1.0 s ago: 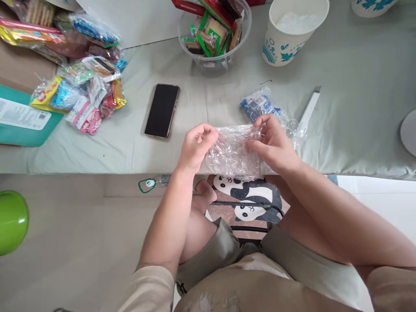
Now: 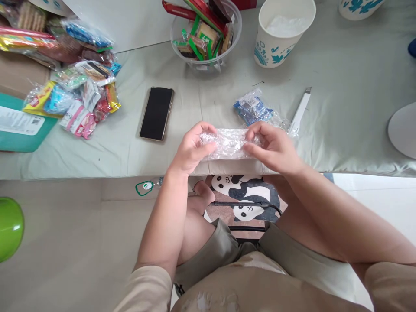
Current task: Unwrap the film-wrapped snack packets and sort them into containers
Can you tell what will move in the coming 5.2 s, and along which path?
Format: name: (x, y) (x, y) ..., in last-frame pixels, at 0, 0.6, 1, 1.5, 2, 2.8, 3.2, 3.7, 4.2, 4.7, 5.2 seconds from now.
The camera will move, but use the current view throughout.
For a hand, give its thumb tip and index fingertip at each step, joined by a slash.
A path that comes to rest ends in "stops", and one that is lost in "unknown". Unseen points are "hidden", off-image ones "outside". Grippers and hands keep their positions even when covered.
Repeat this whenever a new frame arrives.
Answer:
clear plastic film: (229, 144) (237, 134) (247, 146) outside hidden hidden hidden hidden hidden hidden hidden
white paper cup with teal leaves: (283, 31) (283, 31) (283, 31) (283, 31) (283, 31) outside outside outside outside outside hidden
clear plastic bowl of snacks: (206, 35) (206, 35) (206, 35) (206, 35) (206, 35) (207, 24) (280, 5) outside outside stops
blue snack packets: (253, 109) (253, 109) (253, 109) (253, 109) (253, 109) (253, 109) (253, 109) (253, 109) (253, 109) (247, 122) (195, 112)
clear plastic film: (276, 120) (276, 120) (276, 120) (276, 120) (276, 120) (276, 120) (276, 120) (276, 120) (276, 120) (283, 156) (196, 129)
left hand: (216, 143)/(214, 136) (245, 139)/(241, 122) (241, 137)/(243, 132) (224, 128)/(224, 129) (218, 130)/(220, 130) (212, 60)/(184, 40) (266, 49)/(252, 20) (367, 8)/outside outside (248, 131)/(239, 111) (207, 121)/(196, 111)
right hand: (245, 142)/(248, 142) (237, 145)/(237, 152) (245, 152)/(248, 131) (300, 0)/outside (260, 24)/(273, 44) (368, 8)/(374, 19) outside unknown

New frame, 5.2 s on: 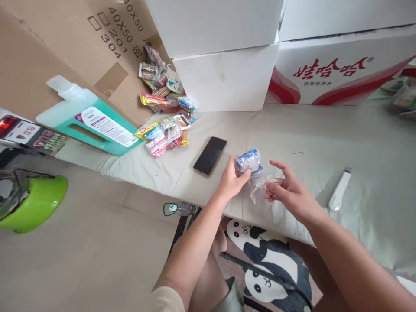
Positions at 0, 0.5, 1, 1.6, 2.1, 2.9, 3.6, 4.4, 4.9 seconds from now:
blue snack packets: (248, 162) (213, 154) (211, 147) (205, 149) (204, 151) (189, 149) (183, 149) stops
clear plastic film: (261, 182) (213, 155) (214, 149) (208, 151) (206, 152) (188, 150) (183, 150) stops
white paper cup with teal leaves: (174, 81) (174, 81) (169, 82) (161, 98) (235, 131) stops
film-wrapped blue snack packets: hidden hidden hidden (159, 87) (232, 124) (167, 113) (158, 121) hidden hidden
heap of assorted wrapped snacks: (156, 82) (156, 82) (156, 82) (156, 82) (156, 82) (156, 82) (156, 83) (158, 94) (160, 99)
left hand: (256, 171)/(247, 160) (211, 147)/(212, 150) (204, 140)/(214, 143) (195, 141)/(209, 145) (195, 144)/(205, 147) (179, 144)/(187, 148) (171, 143)/(183, 145) (173, 142)/(185, 145) (172, 142)/(182, 144)
right hand: (261, 181)/(264, 166) (224, 137)/(226, 137) (169, 91)/(164, 84) (165, 106)/(163, 110) (242, 133)/(241, 138) (164, 105)/(171, 100) (163, 104)/(165, 106) unknown

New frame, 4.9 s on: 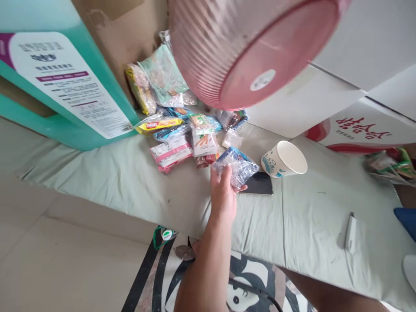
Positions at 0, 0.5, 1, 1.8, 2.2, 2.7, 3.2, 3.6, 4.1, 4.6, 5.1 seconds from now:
blue snack packets: (235, 167) (283, 188) (350, 235) (338, 241) (354, 241) (340, 234) (322, 215) (328, 232) (328, 230) (327, 243) (297, 211)
clear plastic film: (236, 169) (290, 192) (362, 239) (349, 244) (366, 245) (348, 236) (325, 216) (340, 236) (352, 265) (343, 278) (317, 220)
pink ribbed bowl with gold rim: hidden (372, 213) (368, 200) stops
white utility knife: (350, 232) (350, 232) (350, 232) (355, 241) (374, 239) (338, 248) (320, 246) (351, 246) (362, 258) stops
left hand: (231, 161)/(225, 160) (293, 189)/(275, 177) (369, 249)/(357, 223) (357, 238)/(339, 232) (387, 265)/(346, 230) (368, 240)/(332, 224) (336, 211)/(313, 203) (344, 239)/(330, 215) (341, 228)/(322, 213) (355, 243)/(342, 240) (320, 220)/(302, 206)

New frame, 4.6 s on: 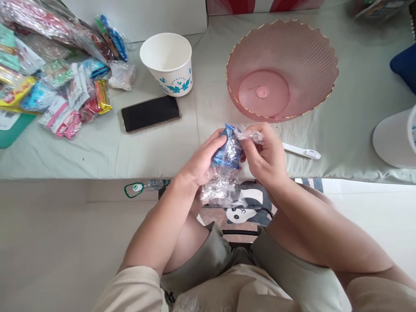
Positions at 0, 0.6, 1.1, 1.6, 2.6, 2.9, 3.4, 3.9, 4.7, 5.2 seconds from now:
blue snack packets: (229, 148) (194, 128) (189, 135) (209, 133) (278, 85) stops
clear plastic film: (225, 173) (193, 127) (189, 143) (203, 123) (204, 127) (219, 135) (226, 142) (218, 148) (215, 150) (223, 140)
left hand: (230, 134)/(235, 138) (190, 126)/(189, 121) (168, 124)/(180, 124) (194, 128)/(182, 114) (188, 127)/(186, 130) (174, 123)/(170, 128) (170, 130)/(170, 131) (177, 148)/(178, 148) (177, 138)/(173, 141) (182, 126)/(179, 141)
right hand: (241, 137)/(242, 141) (197, 138)/(204, 114) (203, 138)/(193, 136) (187, 146)/(206, 125) (212, 154)/(232, 83) (256, 108)/(244, 121) (289, 111)/(278, 114) (216, 178)/(220, 111) (255, 109)/(258, 129) (290, 104)/(286, 128)

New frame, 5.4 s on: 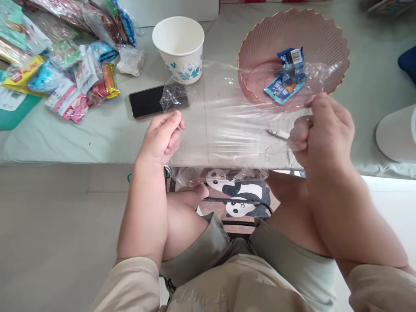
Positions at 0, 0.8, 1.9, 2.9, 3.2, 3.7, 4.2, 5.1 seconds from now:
clear plastic film: (237, 121) (211, 129) (214, 156) (216, 140) (200, 170) (224, 132) (229, 128) (220, 148)
left hand: (185, 106)/(181, 127) (156, 110)/(159, 136) (173, 171)/(171, 168) (176, 131)/(171, 116) (173, 177)/(175, 154) (199, 135)/(208, 137) (212, 143)/(212, 129) (206, 136)/(204, 127)
right hand: (311, 89)/(308, 107) (269, 125)/(290, 91) (275, 144)/(289, 115) (268, 132)/(284, 105) (212, 184)/(197, 141) (231, 135)/(235, 141) (236, 135)/(231, 119) (243, 141)/(241, 109)

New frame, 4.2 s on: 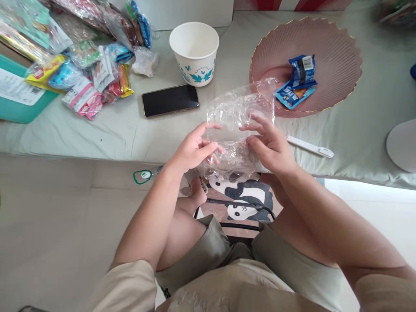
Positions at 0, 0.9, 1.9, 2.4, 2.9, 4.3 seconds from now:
clear plastic film: (239, 130) (230, 149) (239, 123) (252, 112) (257, 111) (235, 139)
left hand: (222, 144)/(221, 130) (217, 137)/(215, 128) (236, 140)/(228, 135) (212, 114)/(207, 118) (204, 111)/(205, 124) (217, 139)/(213, 136)
right hand: (246, 137)/(242, 121) (254, 143)/(252, 111) (244, 133)/(252, 130) (254, 123)/(260, 132) (258, 120)/(262, 129) (263, 127)/(258, 142)

